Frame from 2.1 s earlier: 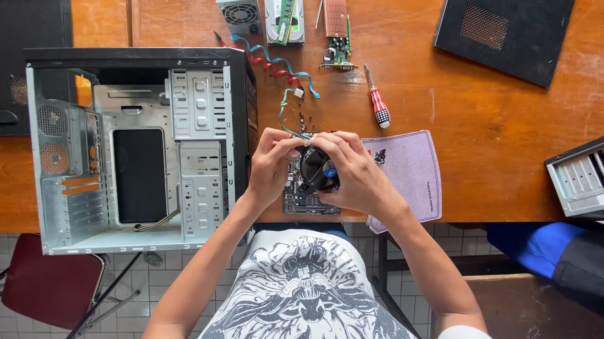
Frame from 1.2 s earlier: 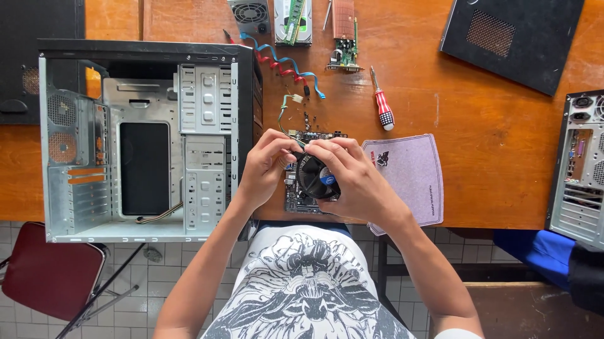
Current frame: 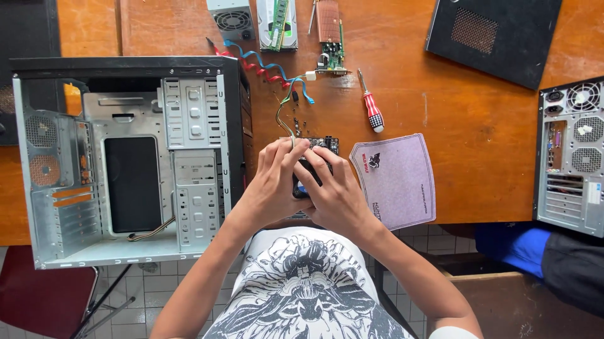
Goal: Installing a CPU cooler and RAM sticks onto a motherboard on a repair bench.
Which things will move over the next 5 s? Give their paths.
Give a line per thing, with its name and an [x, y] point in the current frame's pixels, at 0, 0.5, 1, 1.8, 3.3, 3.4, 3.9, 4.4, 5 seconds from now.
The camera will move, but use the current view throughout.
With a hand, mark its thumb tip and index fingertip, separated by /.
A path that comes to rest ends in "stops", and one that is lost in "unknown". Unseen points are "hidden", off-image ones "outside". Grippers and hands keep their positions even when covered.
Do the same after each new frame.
black Intel CPU cooler fan: [302, 181] [305, 180] [302, 184] [314, 186] [295, 158] [298, 159] [317, 160] [310, 158] [337, 162]
left hand: [311, 200]/[310, 143] [311, 200]/[305, 148] [308, 204]/[318, 156] [320, 214]/[326, 158] [310, 185]/[296, 120] [311, 186]/[300, 122] [330, 185]/[318, 126] [332, 170]/[288, 134] [309, 228]/[303, 190]
right hand: [307, 197]/[289, 159] [310, 216]/[298, 157] [329, 161]/[318, 158] [338, 170]/[332, 165] [318, 180]/[318, 171] [319, 180]/[320, 174] [340, 174]/[350, 176] [316, 199]/[332, 153] [329, 192]/[342, 134]

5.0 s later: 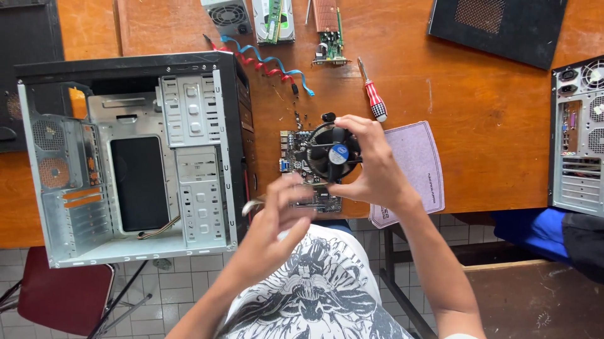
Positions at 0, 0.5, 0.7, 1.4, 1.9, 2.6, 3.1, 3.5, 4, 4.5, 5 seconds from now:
black Intel CPU cooler fan: [334, 153] [327, 163] [327, 161] [326, 185] [323, 182] [299, 179] [295, 182] [304, 183] [300, 179] [282, 174] [273, 151]
left hand: [307, 219]/[301, 182] [291, 180]/[289, 166] [292, 179]/[285, 167] [298, 154]/[304, 148] [287, 164]/[288, 136] [298, 242]/[281, 144] [308, 218]/[287, 148] [316, 217]/[295, 154] [310, 206]/[285, 152] [295, 202]/[267, 144] [287, 176]/[251, 117]
right hand: [328, 184]/[338, 123] [330, 196]/[319, 127] [333, 195]/[320, 125] [338, 219]/[320, 153] [335, 214]/[312, 148] [319, 213]/[294, 142] [342, 155]/[320, 142] [340, 160]/[335, 153] [337, 149]/[324, 146] [319, 149]/[316, 145] [302, 180]/[307, 164]

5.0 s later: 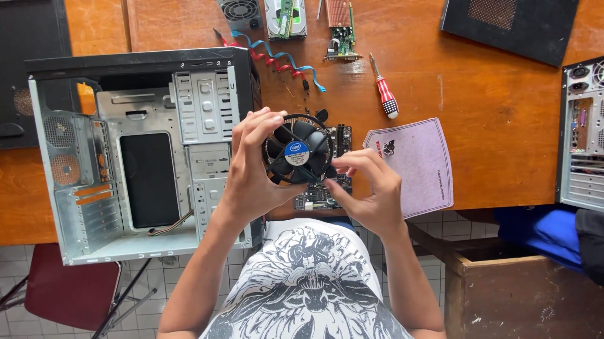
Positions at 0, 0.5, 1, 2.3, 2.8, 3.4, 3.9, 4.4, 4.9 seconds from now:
black Intel CPU cooler fan: [297, 151] [302, 149] [325, 156] [336, 202] [347, 182] [320, 158] [317, 157] [322, 158] [328, 168]
left hand: [309, 175]/[280, 117] [316, 169]/[288, 118] [325, 177]/[317, 129] [330, 225]/[334, 178] [321, 192]/[313, 154] [296, 181]/[286, 162] [306, 175]/[290, 161] [306, 144]/[289, 139] [319, 150]/[304, 147]
right hand: [326, 180]/[332, 163] [332, 171]/[339, 166] [352, 180]/[359, 152] [332, 228]/[327, 185] [346, 209]/[348, 160] [326, 176]/[314, 136] [321, 178]/[311, 139] [344, 165]/[353, 152] [336, 181]/[349, 160]

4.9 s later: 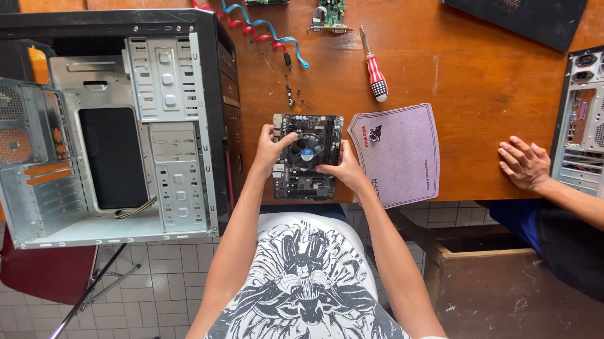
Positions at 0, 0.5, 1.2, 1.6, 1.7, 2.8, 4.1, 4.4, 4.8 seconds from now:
black Intel CPU cooler fan: [307, 153] [310, 168] [311, 173] [311, 174] [311, 175] [308, 176] [311, 140] [308, 136] [303, 139]
black motherboard: [307, 157] [313, 169] [312, 173] [312, 174] [311, 174] [309, 174] [314, 151] [310, 149] [304, 151]
left hand: [297, 133]/[283, 129] [298, 153]/[289, 148] [298, 158]/[289, 148] [298, 162]/[287, 146] [296, 170]/[284, 149] [300, 190]/[286, 177] [308, 157]/[291, 145] [304, 141]/[290, 143] [299, 143]/[283, 149]
right hand: [313, 168]/[330, 145] [323, 183]/[328, 158] [322, 185]/[328, 157] [319, 157]/[324, 143] [318, 157]/[323, 145] [317, 157]/[322, 146] [317, 115]/[327, 116] [329, 120]/[331, 113] [317, 153]/[325, 133]

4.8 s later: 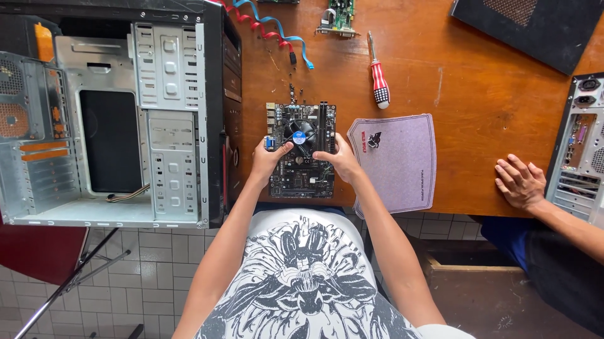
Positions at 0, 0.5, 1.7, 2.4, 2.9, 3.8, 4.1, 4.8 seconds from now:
left hand: [297, 142]/[281, 147] [295, 139]/[279, 141] [281, 139]/[270, 126] [327, 134]/[328, 123] [312, 120]/[313, 109] [303, 144]/[298, 117] stops
right hand: [314, 154]/[324, 135] [317, 155]/[326, 142] [351, 134]/[350, 126] [330, 109]/[330, 101] [319, 108]/[319, 103] stops

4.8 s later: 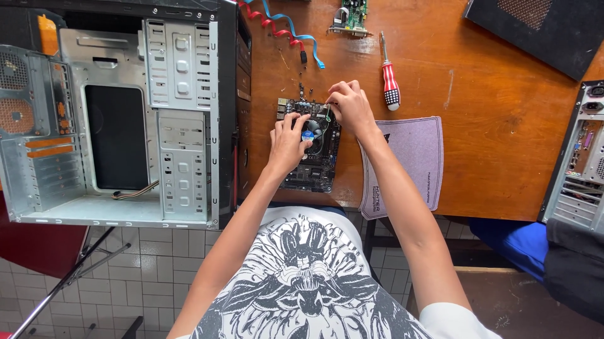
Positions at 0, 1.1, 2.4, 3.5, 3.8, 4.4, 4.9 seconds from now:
black Intel CPU cooler fan: [310, 135] [310, 133] [303, 144] stops
black motherboard: [309, 149] [309, 149] [309, 149] [309, 149] [309, 149] [299, 157] [295, 158]
green RAM stick: hidden hidden outside outside [353, 72] [337, 158] [334, 157]
left hand: [310, 143]/[309, 117] [310, 142]/[309, 117] [304, 151]/[303, 128] [287, 156]/[285, 130] [305, 131]/[308, 118] [322, 119]/[325, 116] [322, 115]/[317, 112]
right hand: [331, 106]/[330, 103] [329, 106]/[330, 105] [322, 119]/[323, 114] outside [341, 93]/[343, 77] [317, 171]/[337, 163] [315, 172]/[334, 162]

